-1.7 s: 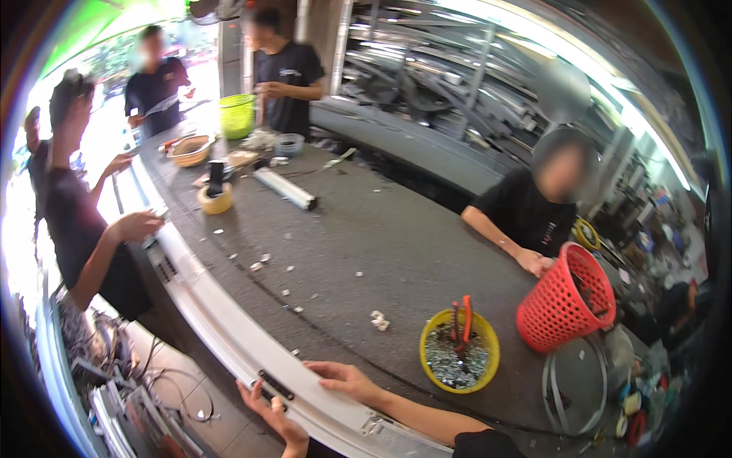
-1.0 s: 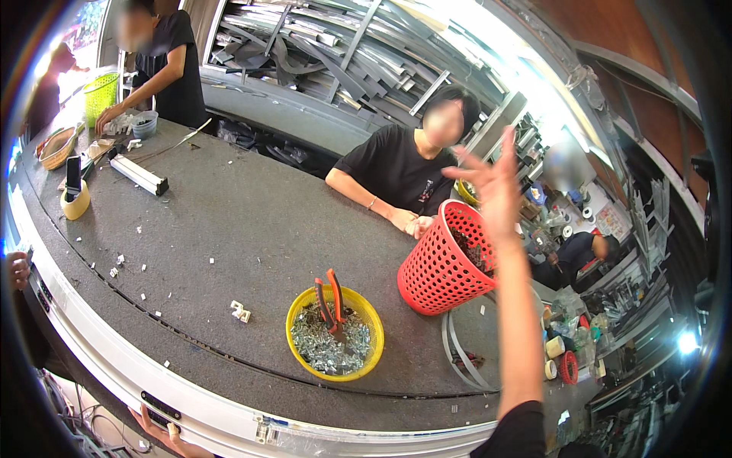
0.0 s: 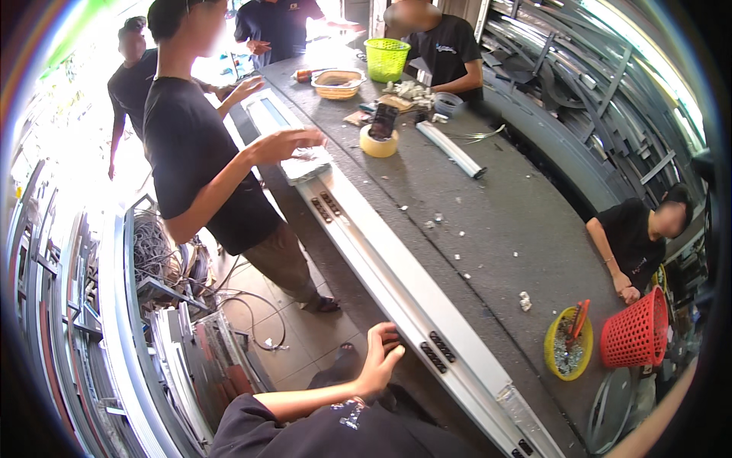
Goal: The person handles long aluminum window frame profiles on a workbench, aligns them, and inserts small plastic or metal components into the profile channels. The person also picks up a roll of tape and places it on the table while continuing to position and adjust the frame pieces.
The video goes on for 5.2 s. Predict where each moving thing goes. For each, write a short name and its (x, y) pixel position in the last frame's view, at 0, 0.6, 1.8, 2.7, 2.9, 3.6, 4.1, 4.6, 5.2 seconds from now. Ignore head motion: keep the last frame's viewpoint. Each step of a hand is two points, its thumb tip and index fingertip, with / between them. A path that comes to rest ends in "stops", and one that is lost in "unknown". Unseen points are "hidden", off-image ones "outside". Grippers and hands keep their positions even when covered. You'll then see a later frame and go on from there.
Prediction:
long white aluminum frame profiles: (440, 332) (402, 278) (372, 258) (352, 230) (335, 214) (364, 272) (328, 249) (373, 288) (401, 311)
left hand: (402, 349)/(394, 326) (367, 253)/(340, 235) (345, 229)/(333, 212) (274, 136)/(272, 131) (270, 153)/(267, 146) (294, 177)/(284, 168) (299, 161)/(296, 148) (426, 352)/(430, 334) (464, 389)/(443, 375)
right hand: (685, 237)/(683, 231) (408, 271)/(404, 245) (379, 246)/(371, 222) (461, 329)/(458, 321) (469, 342)/(469, 332) (436, 325)/(439, 323) (560, 402)/(562, 400) (617, 455)/(620, 448) (619, 452)/(619, 453)

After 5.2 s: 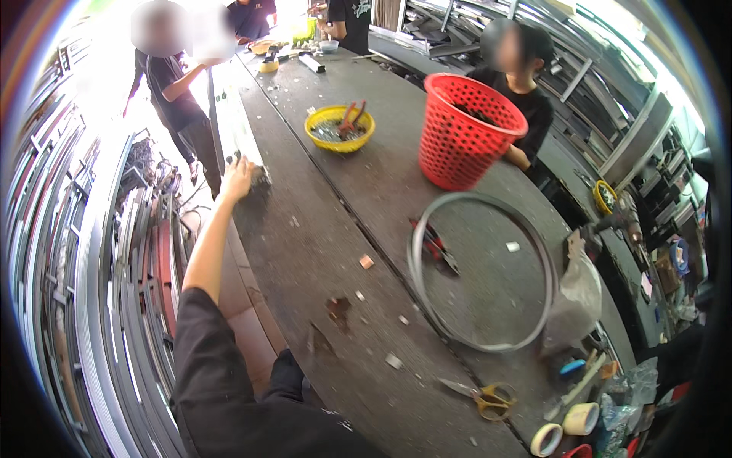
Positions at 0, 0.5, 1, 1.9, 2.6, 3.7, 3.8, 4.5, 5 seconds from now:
long white aluminum frame profiles: (234, 120) (235, 130) (220, 129) (218, 95) (232, 99) (230, 106) (231, 106) (230, 110) (236, 113)
roll of clear wrapping tape: hidden hidden (213, 115) (206, 79) hidden hidden hidden hidden hidden
left hand: (255, 167)/(245, 157) (265, 195)/(243, 173) (260, 223)/(264, 196) (213, 126)/(223, 127) (236, 87)/(240, 85) (242, 88)/(236, 83) (242, 88)/(235, 83) (236, 92)/(233, 85) (247, 87)/(245, 80)
right hand: (575, 425)/(579, 430) (619, 447)/outside (218, 131)/(223, 84) (205, 85)/(215, 69) (236, 111)/(255, 108) (266, 144)/(263, 160) stops

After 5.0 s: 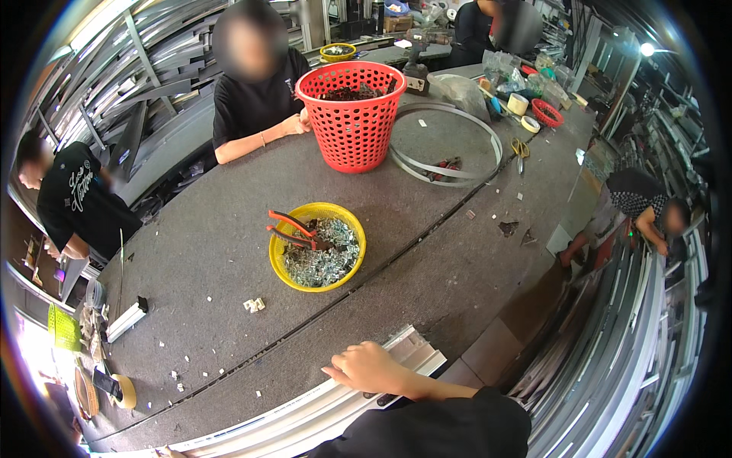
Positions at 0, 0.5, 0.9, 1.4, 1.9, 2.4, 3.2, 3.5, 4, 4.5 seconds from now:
long white aluminum frame profiles: (234, 444) (232, 452) (224, 455) (214, 455) stops
left hand: (162, 432)/(150, 434) (168, 442)/(155, 443) (175, 446)/(163, 448) (176, 443)/(164, 446) stops
right hand: (326, 372)/(346, 369) (331, 369)/(348, 367) (337, 363)/(353, 362) (321, 410)/(313, 381) (327, 447)/(279, 432) (324, 441)/(278, 428) stops

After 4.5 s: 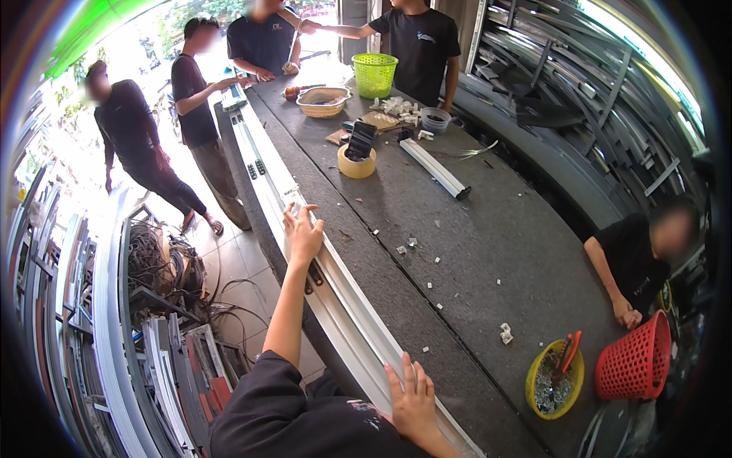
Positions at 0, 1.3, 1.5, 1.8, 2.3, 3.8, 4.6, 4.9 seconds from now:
long white aluminum frame profiles: (320, 273) (333, 288) (359, 321) (407, 397) (412, 402) (322, 288) stops
left hand: (319, 223)/(312, 209) (303, 208)/(301, 196) (319, 209)/(316, 196) (349, 212)/(347, 198) (358, 210)/(357, 197) (306, 217)/(305, 208) stops
right hand: (371, 405)/(388, 367) (352, 393)/(368, 358) (352, 387)/(368, 353) (354, 373)/(365, 343) (357, 368)/(367, 340) (346, 380)/(380, 339) stops

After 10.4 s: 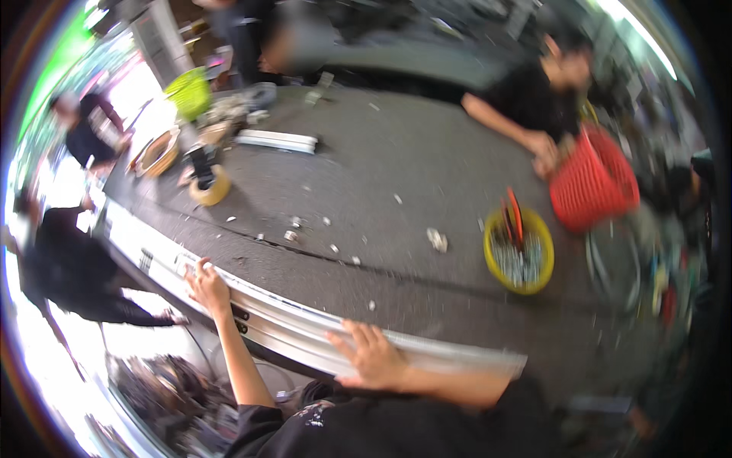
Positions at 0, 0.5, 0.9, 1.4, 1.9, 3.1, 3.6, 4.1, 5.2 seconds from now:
long white aluminum frame profiles: (261, 318) (368, 327) (328, 324) (315, 323) (257, 312) (175, 286) (147, 273) stops
left hand: (205, 271)/(201, 264) (242, 234)/(239, 226) (232, 247)/(234, 243) (243, 257)/(243, 251) (235, 267)/(230, 267) (230, 286)/(226, 285) (228, 286)/(228, 288) (223, 287)/(225, 284) (221, 285)/(224, 285)
right hand: (337, 381)/(326, 335) (325, 367)/(321, 324) (319, 357)/(328, 317) (328, 325)/(337, 315) (416, 381)/(413, 378) (567, 429)/(570, 429) (304, 342)/(297, 316) (324, 336)/(315, 318) (221, 61)/(228, 7)

